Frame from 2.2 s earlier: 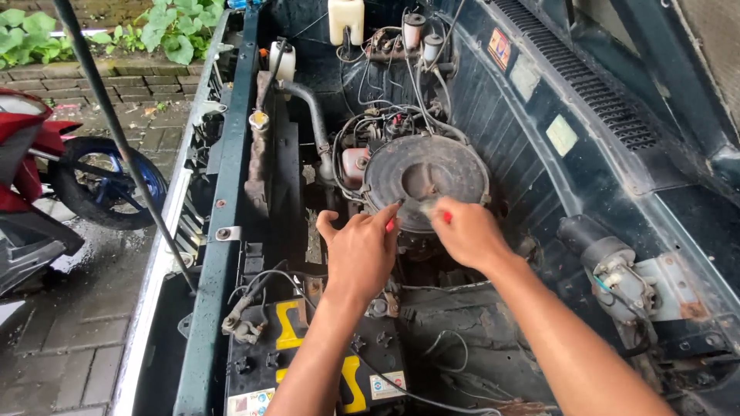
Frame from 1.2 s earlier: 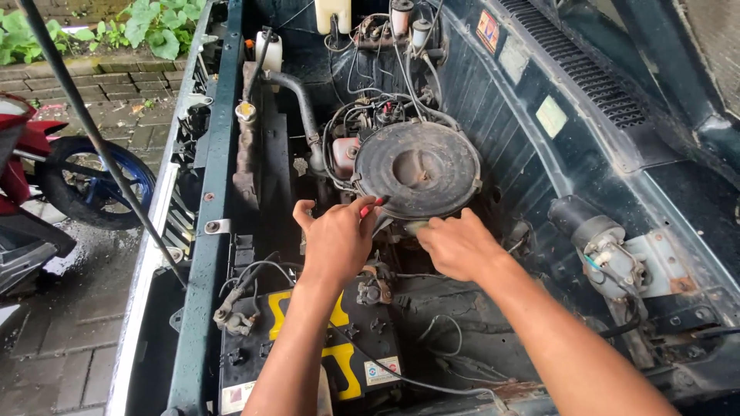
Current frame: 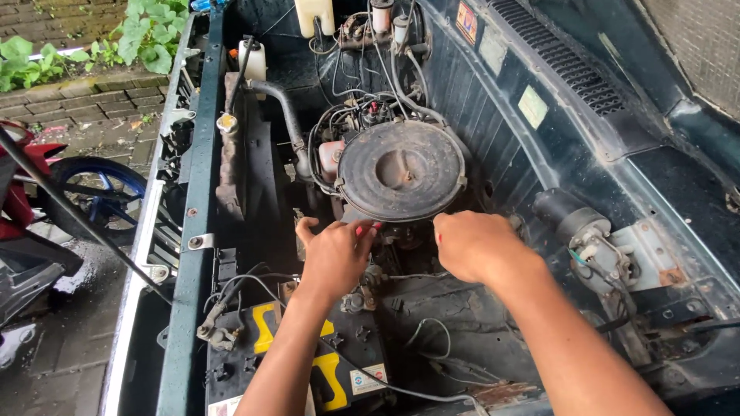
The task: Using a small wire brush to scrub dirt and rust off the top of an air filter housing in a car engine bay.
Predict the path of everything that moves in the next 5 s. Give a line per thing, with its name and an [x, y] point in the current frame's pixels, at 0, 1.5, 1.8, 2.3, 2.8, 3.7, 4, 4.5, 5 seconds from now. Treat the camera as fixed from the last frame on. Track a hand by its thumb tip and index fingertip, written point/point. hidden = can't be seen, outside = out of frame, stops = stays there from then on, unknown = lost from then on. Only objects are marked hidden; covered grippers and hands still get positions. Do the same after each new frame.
red-handled brush with dark bristles: [365, 229] [360, 233] [337, 233] [341, 236] [338, 240] [372, 247] [368, 249] [359, 242] [351, 220]
yellow brush with red tip and pale bristles: [441, 231] [420, 251] [410, 248] [415, 233] [446, 186] [406, 202] [436, 204] [439, 199] [415, 203]
left hand: [371, 232]/[369, 229] [357, 240]/[352, 239] [350, 234]/[354, 231] [363, 229]/[366, 226] [349, 243]/[347, 248] [377, 244]/[375, 242] [374, 243]/[373, 241] [365, 236]/[365, 230] [359, 220]/[360, 209]
right hand: [451, 241]/[445, 245] [422, 250]/[421, 252] [409, 244]/[416, 263] [413, 233]/[437, 259] [446, 193]/[436, 193] [406, 211]/[405, 210] [435, 208]/[446, 216] [430, 208]/[440, 215] [412, 214]/[404, 212]

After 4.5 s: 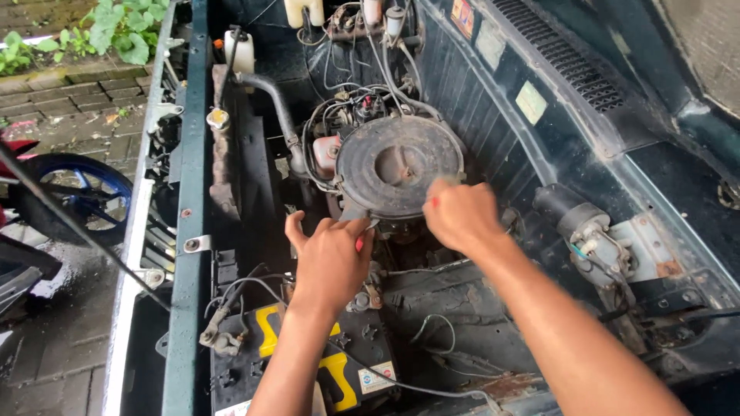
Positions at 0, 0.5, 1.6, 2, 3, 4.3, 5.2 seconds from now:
red-handled brush with dark bristles: [361, 240] [353, 219] [350, 224] [377, 243] [314, 211] [350, 225] [325, 222]
yellow brush with red tip and pale bristles: [438, 195] [415, 200] [417, 197] [432, 174] [424, 206] [418, 205] [412, 208]
left hand: [368, 234]/[366, 228] [361, 218]/[362, 207] [356, 225]/[354, 210] [398, 236]/[399, 225] [311, 209]/[316, 203] [348, 221]/[360, 218] [325, 216]/[331, 213]
right hand: [430, 205]/[439, 211] [413, 211]/[404, 209] [412, 205]/[405, 205] [431, 181]/[419, 177] [421, 210]/[417, 223] [416, 208]/[412, 212] [410, 213]/[408, 218]

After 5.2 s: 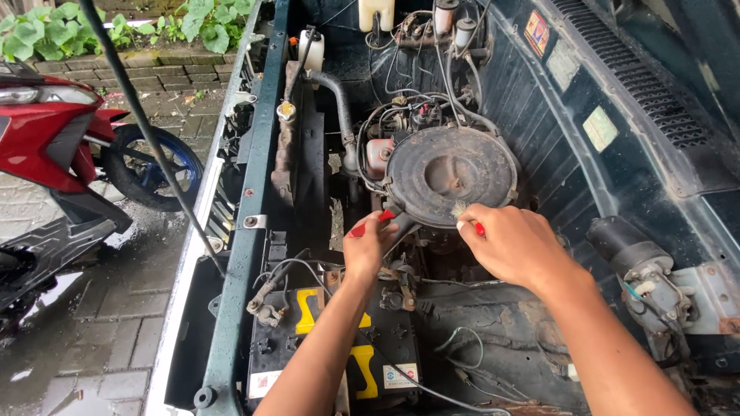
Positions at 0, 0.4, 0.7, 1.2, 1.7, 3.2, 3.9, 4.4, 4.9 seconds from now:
red-handled brush with dark bristles: [376, 221] [367, 218] [396, 232] [396, 230] [399, 227] [420, 201] [411, 216] [428, 220] [433, 222]
yellow brush with red tip and pale bristles: [468, 221] [484, 211] [488, 210] [494, 209] [498, 212] [513, 204] [523, 183] [485, 125] [518, 146]
left hand: [377, 215]/[383, 213] [367, 214]/[376, 211] [398, 226]/[410, 227] [399, 225]/[405, 224] [398, 223]/[407, 221] [418, 206]/[429, 196] [422, 211]/[424, 198] [433, 213]/[433, 211] [438, 216]/[437, 207]
right hand: [467, 225]/[462, 229] [483, 215]/[476, 220] [488, 213]/[481, 217] [492, 214]/[484, 217] [495, 217]/[489, 220] [522, 208]/[502, 206] [528, 183]/[513, 185] [485, 123]/[476, 130] [520, 133]/[513, 150]

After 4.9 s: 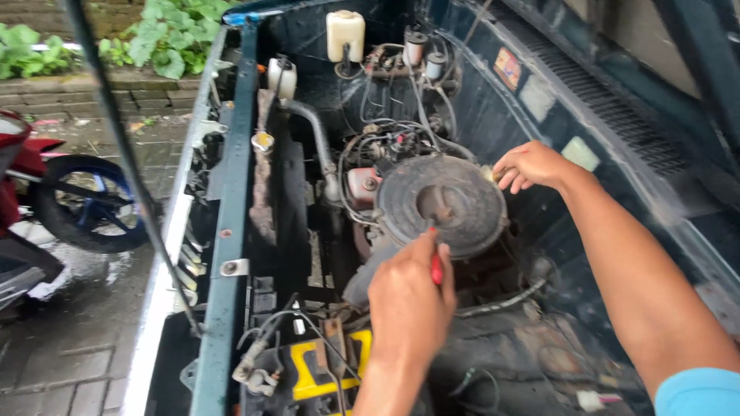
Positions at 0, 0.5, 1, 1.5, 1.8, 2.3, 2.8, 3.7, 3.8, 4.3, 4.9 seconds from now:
red-handled brush with dark bristles: [436, 257] [452, 268] [444, 262] [438, 260] [444, 263] [466, 273] [460, 273] [439, 270] stops
yellow brush with red tip and pale bristles: [498, 171] [518, 196] [480, 157] [457, 149] [506, 185] [522, 199] [523, 184] [458, 167] [434, 162] [392, 161] [366, 192]
left hand: [442, 250]/[437, 240] [459, 263]/[454, 251] [450, 255]/[443, 240] [442, 252]/[434, 238] [447, 255]/[442, 249] [470, 266]/[464, 279] [462, 265]/[458, 268] [446, 268]/[438, 250] [441, 275]/[434, 259] [437, 284]/[434, 258] [441, 285]/[434, 258]
right hand: [499, 159]/[493, 175] [519, 193]/[508, 209] [485, 159]/[473, 170] [460, 154]/[453, 164] [508, 175]/[503, 193] [528, 193]/[515, 213] [523, 179]/[515, 192] [455, 173]/[449, 178] [436, 164]/[425, 169] [391, 158]/[383, 171] [364, 185]/[365, 199]

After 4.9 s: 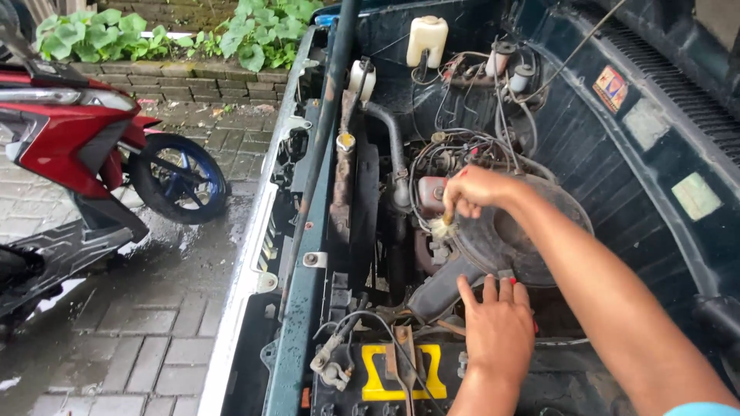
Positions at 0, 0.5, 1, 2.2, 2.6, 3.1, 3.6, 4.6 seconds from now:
red-handled brush with dark bristles: [520, 298] [522, 297] [522, 295] [525, 300] [525, 300] [527, 296] [527, 300] [538, 299]
yellow brush with red tip and pale bristles: [451, 206] [499, 167] [494, 174] [531, 166] [485, 183] [488, 200] [557, 194] [541, 205]
left hand: [524, 312]/[516, 282] [532, 317]/[518, 285] [531, 313]/[517, 282] [528, 315]/[516, 286] [532, 317]/[517, 285] [532, 313]/[521, 283] [529, 309]/[519, 284] [540, 295]/[527, 273]
right hand: [450, 198]/[449, 213] [507, 168]/[491, 178] [498, 174]/[506, 187] [537, 162]/[539, 187] [503, 198]/[487, 198] [492, 195]/[505, 209] [565, 197]/[559, 215] [540, 206]/[535, 210]

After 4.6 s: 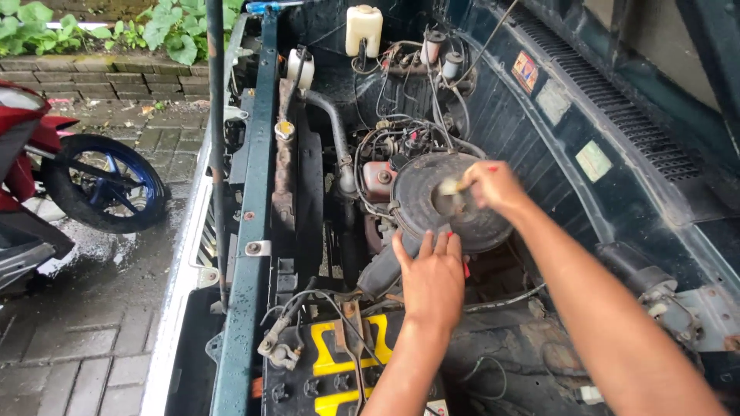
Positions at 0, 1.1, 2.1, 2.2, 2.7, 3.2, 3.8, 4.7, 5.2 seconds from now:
red-handled brush with dark bristles: [464, 262] [437, 242] [439, 245] [437, 244] [441, 247] [439, 249] stops
yellow brush with red tip and pale bristles: [468, 179] [460, 178] [455, 194] [446, 185] [443, 158] [459, 169] [477, 187] [461, 247] [464, 250]
left hand: [465, 258]/[454, 240] [445, 234]/[429, 218] [446, 239]/[431, 225] [444, 237]/[430, 224] [447, 239]/[431, 225] [444, 240]/[429, 227] [440, 237]/[426, 226] [440, 239]/[425, 225] [440, 245]/[429, 227]
right hand: [467, 179]/[464, 184] [461, 177]/[455, 187] [452, 202]/[454, 213] [445, 180]/[443, 189] [463, 160]/[455, 162] [464, 178]/[461, 164] [483, 166]/[476, 179] [461, 268]/[453, 252] [461, 269]/[451, 255]

